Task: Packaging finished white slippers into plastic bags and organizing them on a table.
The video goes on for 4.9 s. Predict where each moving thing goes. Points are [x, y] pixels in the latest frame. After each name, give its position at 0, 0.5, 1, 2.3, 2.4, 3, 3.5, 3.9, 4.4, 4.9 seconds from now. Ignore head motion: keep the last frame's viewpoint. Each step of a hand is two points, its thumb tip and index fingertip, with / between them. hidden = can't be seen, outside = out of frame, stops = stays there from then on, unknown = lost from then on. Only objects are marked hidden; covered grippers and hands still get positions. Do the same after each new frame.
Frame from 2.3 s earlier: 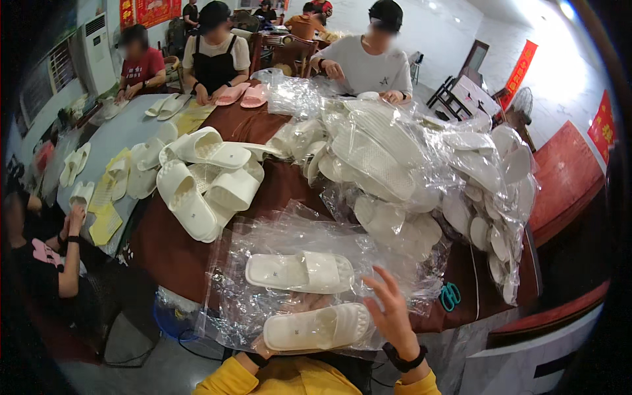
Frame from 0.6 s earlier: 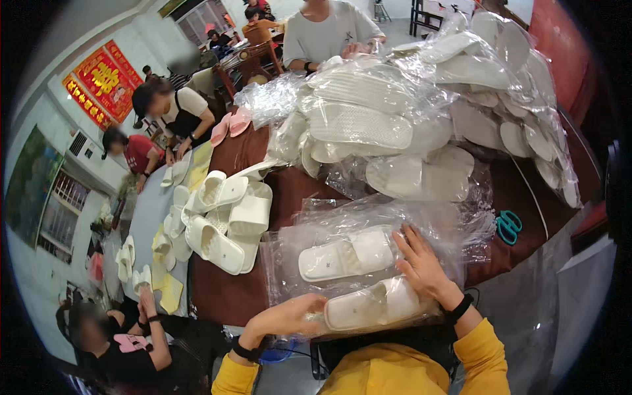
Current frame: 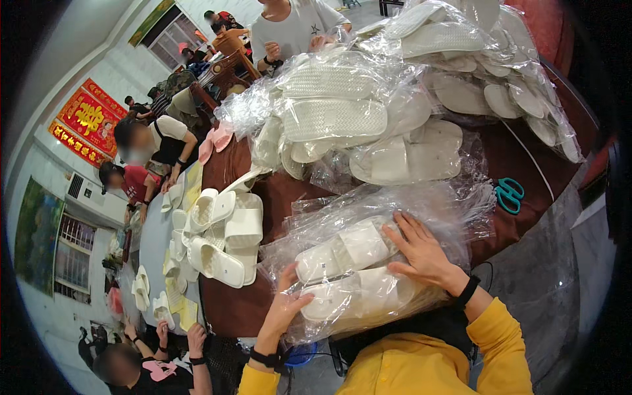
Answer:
pair of white slippers: [354, 273] [254, 294] [296, 278] hidden hidden [341, 269] [336, 278] stops
clear plastic bag: [355, 272] [352, 265] [386, 253] stops
thin white plastic tie: hidden hidden hidden [489, 204] [490, 204] [461, 256] [418, 313] [368, 360] [411, 347] [375, 337]
left hand: [312, 296]/[296, 267] [237, 321]/[221, 307] [267, 337]/[247, 315] unknown
right hand: [389, 266]/[387, 227] [386, 269]/[392, 224] [389, 276]/[389, 227] [493, 204]/[497, 204] [496, 203]/[498, 204] unknown

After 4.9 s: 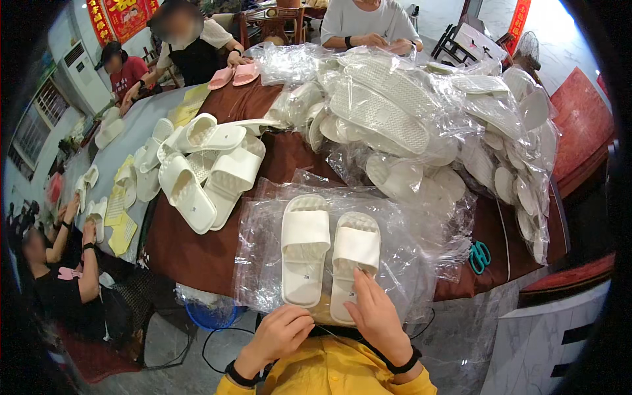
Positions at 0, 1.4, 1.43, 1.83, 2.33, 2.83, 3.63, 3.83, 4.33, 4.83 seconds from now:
thin white plastic tie: [331, 332] [360, 216] [360, 215] [297, 207] [312, 210] [322, 221] [331, 211] [330, 214] stops
left hand: [311, 327]/[309, 322] [324, 271]/[318, 251] [324, 271]/[317, 248] [331, 271]/[321, 240] [331, 269]/[319, 239] [305, 254]/[310, 236] [320, 215]/[322, 212] [322, 216]/[323, 214] [324, 218]/[324, 216] [327, 219]/[327, 216]
right hand: [347, 305]/[360, 274] [370, 210]/[367, 200] [366, 209]/[363, 199] [303, 204]/[297, 204] [320, 209]/[313, 207] [336, 214]/[329, 208] [342, 213]/[341, 203] [340, 214]/[339, 209] [340, 215]/[334, 210] [336, 217]/[336, 215]

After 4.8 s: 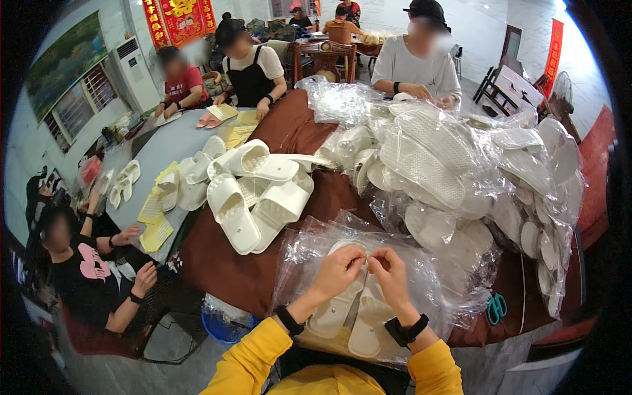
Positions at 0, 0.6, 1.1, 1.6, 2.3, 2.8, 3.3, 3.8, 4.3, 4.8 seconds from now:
pair of white slippers: [355, 300] [359, 299] [254, 166] [257, 182] stops
thin white plastic tie: [367, 258] [359, 241] hidden hidden hidden hidden hidden hidden hidden hidden
pair of white slippers: [446, 235] [446, 235] [446, 235] [446, 235] [473, 227] [489, 300] [378, 309] [381, 294] stops
clear plastic bag: [440, 238] [440, 238] [440, 238] [440, 238] [464, 225] [491, 290] [373, 303] [374, 292] [369, 289] [370, 287]
left hand: [362, 260]/[362, 256] [359, 229]/[358, 235] [210, 162]/[207, 150] [363, 322]/[373, 298] [368, 324]/[377, 301] [369, 324]/[380, 300] [376, 331]/[381, 303] [351, 329]/[354, 301] [312, 272]/[317, 257] [333, 302]/[340, 267]
right hand: [370, 259]/[371, 256] [422, 290]/[420, 281] [416, 288]/[414, 278] [427, 280]/[422, 273] [486, 215]/[485, 204] [556, 307]/[539, 251] [454, 297]/[454, 281] [425, 290]/[434, 269] [420, 284]/[431, 262] [422, 282]/[431, 262]

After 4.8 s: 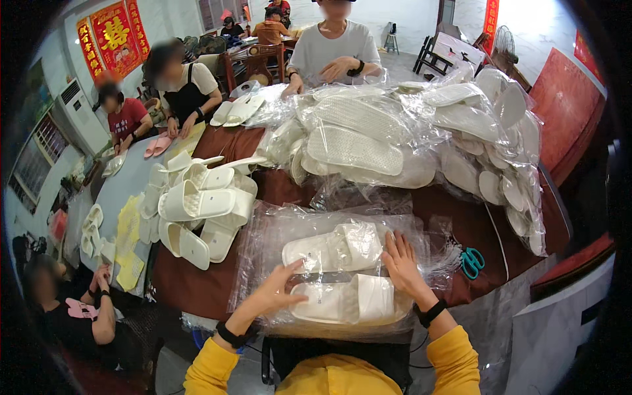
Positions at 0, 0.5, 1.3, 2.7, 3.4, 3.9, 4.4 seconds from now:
pair of white slippers: [341, 274] [339, 276] [194, 276] [327, 273] stops
left hand: [300, 293]/[296, 258] [309, 300]/[312, 260] [166, 314]/[146, 290] [346, 303]/[334, 270] stops

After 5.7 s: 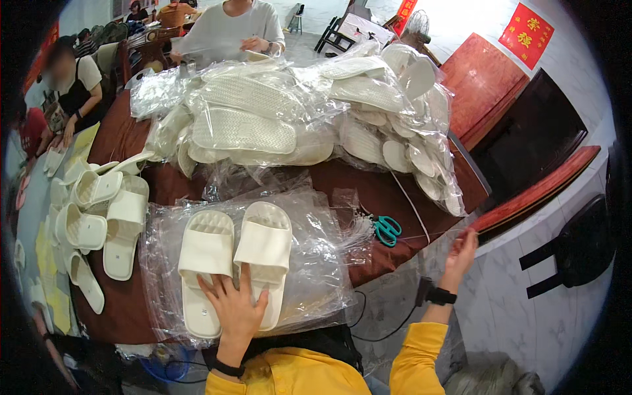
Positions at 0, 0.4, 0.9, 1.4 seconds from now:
thin white plastic tie: [430, 235] [463, 240] [292, 352] [311, 354]
left hand: [264, 293]/[241, 263] [260, 294]/[243, 268] [286, 349]/[283, 336] [246, 358]/[243, 352]
right hand: [471, 232]/[469, 229] [503, 253]/[499, 241] [327, 358]/[321, 355] [344, 290]/[349, 278]

